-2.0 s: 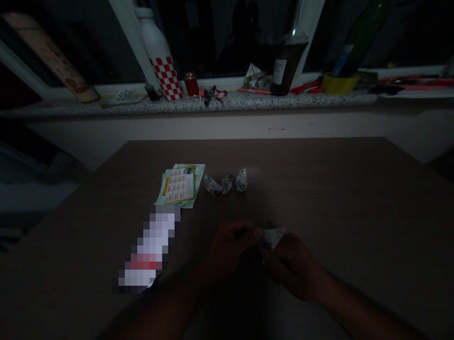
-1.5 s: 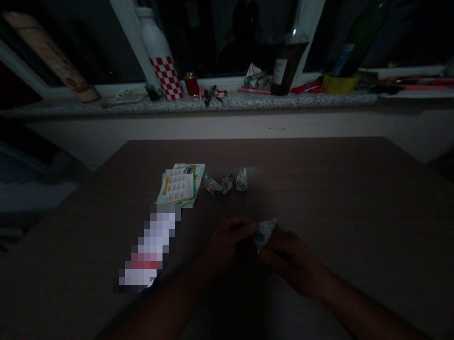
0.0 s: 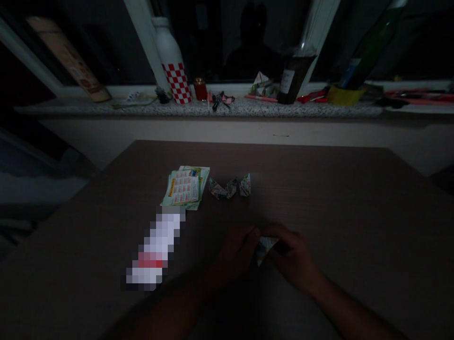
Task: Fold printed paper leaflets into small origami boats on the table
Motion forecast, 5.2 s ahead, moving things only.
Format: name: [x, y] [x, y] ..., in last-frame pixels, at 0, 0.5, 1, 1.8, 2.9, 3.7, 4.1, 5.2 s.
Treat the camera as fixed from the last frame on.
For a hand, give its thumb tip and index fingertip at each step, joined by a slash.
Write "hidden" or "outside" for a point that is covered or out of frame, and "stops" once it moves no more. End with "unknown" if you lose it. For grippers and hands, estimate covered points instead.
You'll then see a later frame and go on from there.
folded leaflet paper boat: [265, 247] [265, 241] [267, 247] [266, 232] [261, 235] [269, 245] [269, 248] [261, 258]
left hand: [260, 229]/[254, 249] [263, 226]/[258, 247] [265, 233]/[269, 261] [263, 240]/[265, 237] [256, 229]/[256, 233] [266, 236]/[261, 253] stops
right hand: [266, 248]/[259, 242] [260, 240]/[258, 247] [255, 250]/[262, 245] [273, 241]/[266, 238] [263, 242]/[261, 242] [271, 242]/[262, 264] [272, 246]/[274, 270] [267, 255]/[272, 280]

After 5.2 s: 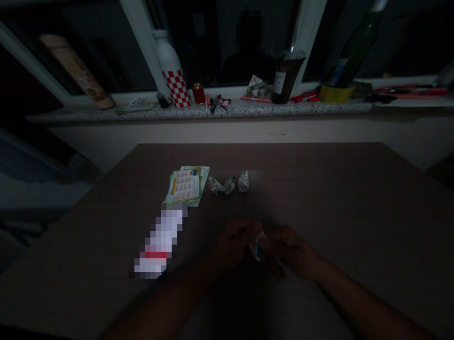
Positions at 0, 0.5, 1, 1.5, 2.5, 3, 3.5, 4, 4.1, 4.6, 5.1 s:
folded leaflet paper boat: [258, 246] [258, 245] [259, 232] [263, 227] [258, 221] [259, 226] [260, 246] [269, 229] [271, 228] [274, 231] [260, 230]
left hand: [261, 224]/[259, 244] [263, 223]/[256, 243] [258, 221]/[256, 240] [257, 217]/[257, 235] [253, 214]/[255, 232] [260, 227]/[262, 235] [259, 230]/[259, 237] [256, 224]/[252, 232] [260, 231]/[256, 238] [276, 250]/[271, 255] [260, 225]/[257, 239]
right hand: [262, 242]/[268, 266] [260, 237]/[262, 257] [258, 235]/[263, 256] [260, 241]/[260, 256] [263, 223]/[264, 240] [264, 223]/[266, 235] [261, 234]/[266, 247] [277, 211]/[275, 221] [278, 208]/[276, 217] [272, 211]/[270, 217] [267, 220]/[267, 234]

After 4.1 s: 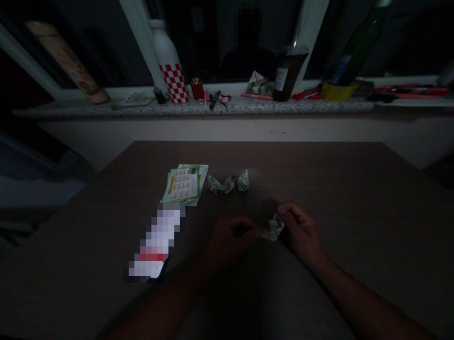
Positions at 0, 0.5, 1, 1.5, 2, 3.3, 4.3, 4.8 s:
folded leaflet paper boat: [272, 229] [275, 232] [261, 230] [263, 235] [269, 243] [261, 226] [261, 228] [260, 221]
left hand: [261, 231]/[257, 239] [277, 251]/[272, 256] [261, 225]/[258, 240] [262, 229]/[261, 239] [268, 238]/[263, 248] [255, 227]/[258, 220] [258, 228]/[257, 231] [255, 220]/[254, 224]
right hand: [280, 208]/[277, 217] [274, 212]/[271, 217] [269, 221]/[268, 235] [269, 226]/[271, 250] [271, 224]/[276, 249] [273, 230]/[266, 228] [257, 230]/[261, 231] [257, 222]/[260, 224]

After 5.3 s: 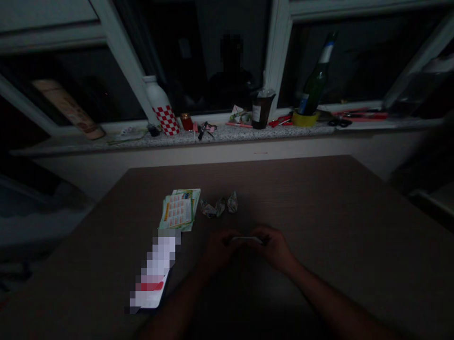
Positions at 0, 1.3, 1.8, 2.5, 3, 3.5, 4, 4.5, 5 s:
folded leaflet paper boat: [248, 240] [243, 238] [242, 238] [249, 235] [246, 235] [244, 237] [241, 242] [234, 234] [229, 207]
left hand: [243, 240]/[244, 241] [239, 235]/[243, 237] [237, 235]/[241, 236] [244, 245]/[246, 240] [244, 244]/[244, 241] [243, 241]/[244, 244] [241, 241]/[243, 241] [232, 234]/[235, 234] [211, 220]/[213, 211]
right hand: [246, 241]/[249, 242] [249, 236]/[243, 237] [249, 237]/[246, 240] [248, 243]/[248, 239] [247, 241]/[244, 243] [250, 243]/[250, 244] [246, 249]/[238, 243] [238, 238]/[234, 239] [230, 210]/[228, 207]

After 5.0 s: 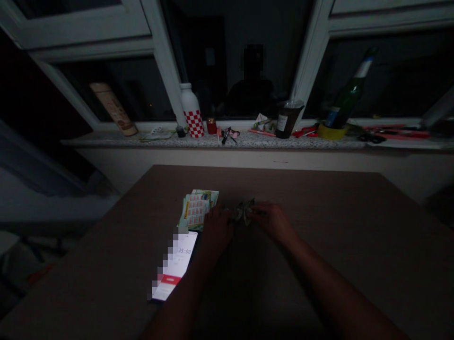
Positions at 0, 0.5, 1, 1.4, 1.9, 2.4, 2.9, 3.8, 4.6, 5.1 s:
green printed leaflet: [196, 210] [196, 210] [196, 210] [196, 210] [196, 210] [198, 207] [198, 207] [201, 206] [264, 235] [275, 259]
left hand: [229, 223]/[231, 214] [231, 227]/[235, 207] [234, 225]/[238, 208] [231, 226]/[234, 209] [227, 225]/[229, 211] [208, 222]/[208, 209] [209, 221]/[206, 222] [204, 218]/[203, 220] [260, 242]/[254, 232] [269, 252]/[266, 243]
right hand: [249, 214]/[247, 212] [242, 212]/[241, 211] [238, 214]/[237, 213] [245, 212]/[243, 205] [249, 218]/[246, 211] [254, 222]/[250, 213] [263, 228]/[258, 220] [270, 238]/[267, 229] [263, 253]/[266, 217] [278, 256]/[273, 240]

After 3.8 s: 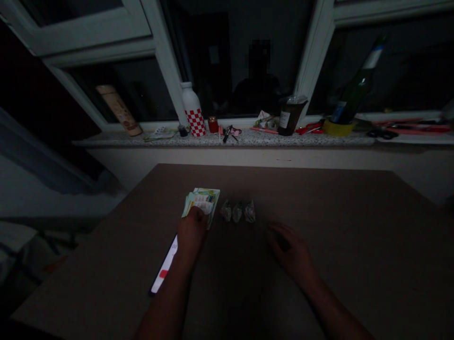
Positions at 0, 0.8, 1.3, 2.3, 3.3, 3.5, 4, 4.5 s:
green printed leaflet: [201, 204] [261, 237] [274, 261] stops
left hand: [204, 216]/[203, 218] [257, 241]/[251, 231] [267, 251]/[265, 242] [264, 249]/[265, 248] stops
right hand: [270, 237]/[266, 228] [261, 252]/[265, 215] [276, 256]/[272, 240] [276, 255]/[272, 243] stops

